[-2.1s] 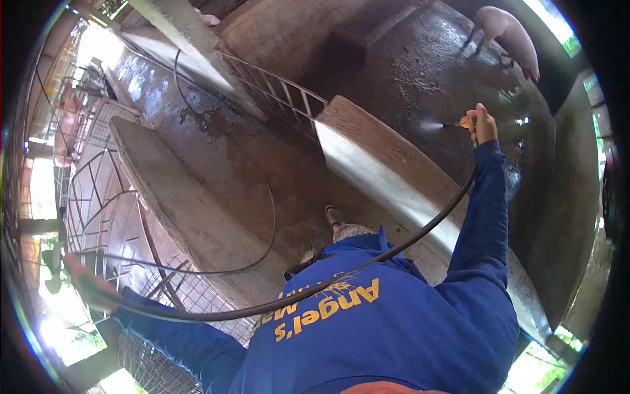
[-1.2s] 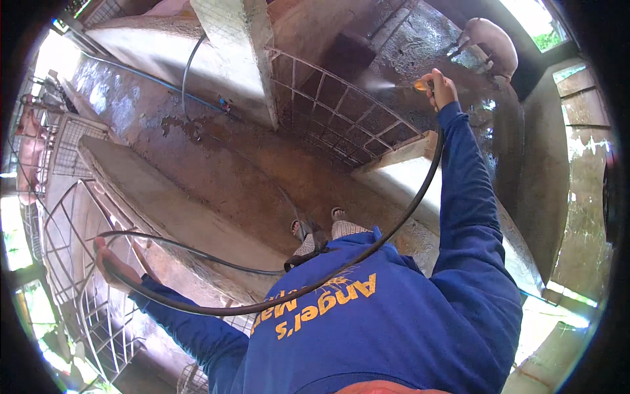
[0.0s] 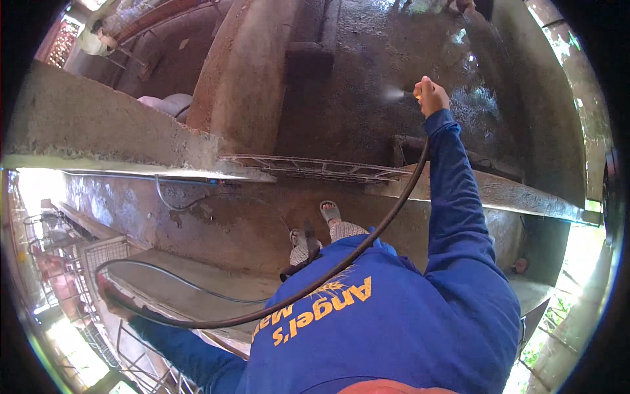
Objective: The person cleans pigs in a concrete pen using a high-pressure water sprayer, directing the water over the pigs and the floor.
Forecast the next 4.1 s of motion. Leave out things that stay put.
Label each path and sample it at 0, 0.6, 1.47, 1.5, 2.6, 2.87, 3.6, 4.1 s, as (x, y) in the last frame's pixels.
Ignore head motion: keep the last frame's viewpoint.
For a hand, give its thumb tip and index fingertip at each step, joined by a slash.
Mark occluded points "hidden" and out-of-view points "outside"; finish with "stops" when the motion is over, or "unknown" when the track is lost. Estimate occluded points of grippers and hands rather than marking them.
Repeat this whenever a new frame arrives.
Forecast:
orange spray gun with metal lance: (417, 96) (352, 110) (337, 164) (338, 165) (268, 147) (306, 154) (358, 149) (316, 137)
black pressure hose: (320, 283) (271, 294) (321, 229) (323, 229) (259, 229) (279, 232) (310, 221) (270, 205)
left hand: (106, 286)/(102, 281) (172, 292)/(168, 280) (316, 246)/(313, 233) (319, 245)/(317, 233) (271, 146)/(280, 153) (302, 145)/(314, 154) (354, 138)/(359, 152) (303, 136)/(316, 142)
right hand: (424, 79)/(417, 89) (348, 81)/(354, 93) (339, 157)/(333, 161) (341, 158)/(336, 161) (255, 161)/(261, 159) (288, 159)/(296, 157) (335, 136)/(341, 150) (278, 140)/(296, 142)

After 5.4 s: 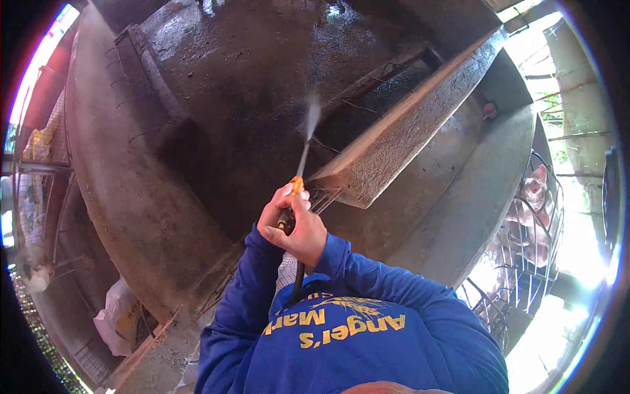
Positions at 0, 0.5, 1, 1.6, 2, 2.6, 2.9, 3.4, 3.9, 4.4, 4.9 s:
orange spray gun with metal lance: (297, 184) (345, 153) (358, 137) (363, 129) (365, 129) stops
black pressure hose: (298, 279) (299, 261) (312, 246) (319, 234) (325, 230) (330, 229) stops
left hand: (284, 183)/(297, 188) (332, 148)/(347, 159) (353, 132)/(367, 144) (356, 127)/(372, 134) (359, 127)/(372, 133) (364, 127)/(376, 131) (365, 127)/(376, 131) (366, 126)/(378, 131) (365, 127)/(378, 132) (365, 128)/(378, 134) (361, 125)/(370, 132)
right hand: (269, 231)/(285, 206) (293, 193)/(324, 169) (319, 165)/(343, 149) (325, 157)/(348, 145) (329, 158)/(352, 142) stops

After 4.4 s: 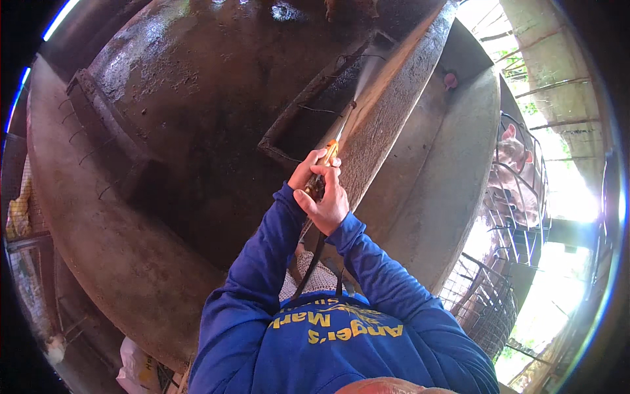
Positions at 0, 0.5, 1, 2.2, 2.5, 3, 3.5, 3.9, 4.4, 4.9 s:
orange spray gun with metal lance: (331, 150) (328, 150) (340, 151) (240, 215) (240, 223) (267, 219) (342, 170) (354, 164) (380, 160) (376, 142)
black pressure hose: (314, 261) (314, 262) (321, 262) (285, 309) (289, 306) (309, 305) (378, 258) (388, 246) (423, 218) (424, 204)
left hand: (325, 150)/(340, 151) (320, 148)/(331, 153) (333, 152)/(346, 153) (241, 215)/(254, 210) (239, 219)/(252, 221) (264, 213)/(277, 213) (326, 164)/(338, 169) (347, 161)/(352, 167) (368, 150)/(382, 155) (364, 131)/(375, 136)
right hand: (296, 194)/(318, 169) (296, 196)/(317, 170) (305, 196)/(326, 171) (240, 270)/(244, 239) (247, 275)/(248, 246) (277, 270)/(275, 242) (348, 216)/(346, 191) (358, 195)/(351, 177) (409, 175)/(395, 166) (413, 158)/(398, 149)

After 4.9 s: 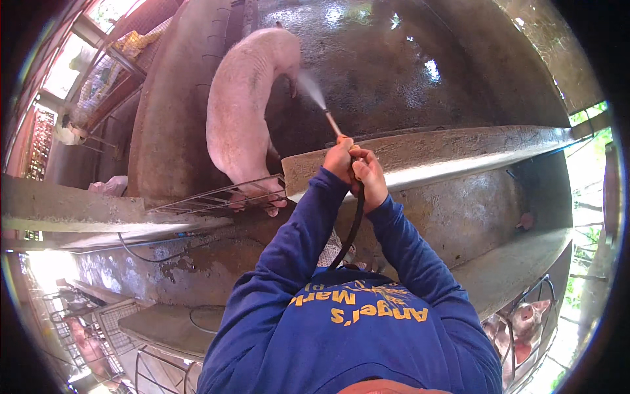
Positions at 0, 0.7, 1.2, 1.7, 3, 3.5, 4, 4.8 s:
orange spray gun with metal lance: (344, 141) (343, 90) (377, 79) (399, 95) (416, 104) (408, 98) (399, 102) (413, 103)
black pressure hose: (354, 230) (344, 168) (385, 152) (409, 158) (408, 160) (408, 159) (407, 155) (412, 156)
left hand: (349, 135)/(356, 146) (342, 91)/(348, 99) (376, 80)/(382, 88) (400, 98)/(407, 108) (411, 103)/(414, 112) (410, 100)/(414, 109) (403, 100)/(410, 113) (415, 108)/(416, 116)
right hand: (355, 164)/(354, 155) (339, 107)/(342, 103) (380, 92)/(380, 88) (415, 103)/(409, 102) (412, 105)/(412, 104) (412, 101)/(411, 102) (406, 102)/(402, 105) (413, 102)/(412, 105)

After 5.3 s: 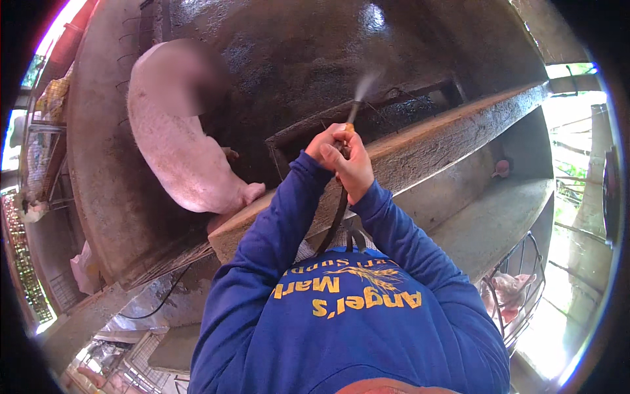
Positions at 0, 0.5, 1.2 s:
orange spray gun with metal lance: (348, 129) (362, 124) (382, 112)
black pressure hose: (338, 219) (355, 210) (373, 199)
left hand: (345, 135)/(347, 136) (361, 120)/(366, 130) (380, 108)/(388, 120)
right hand: (326, 146)/(333, 135) (355, 139)/(359, 129) (375, 134)/(380, 122)

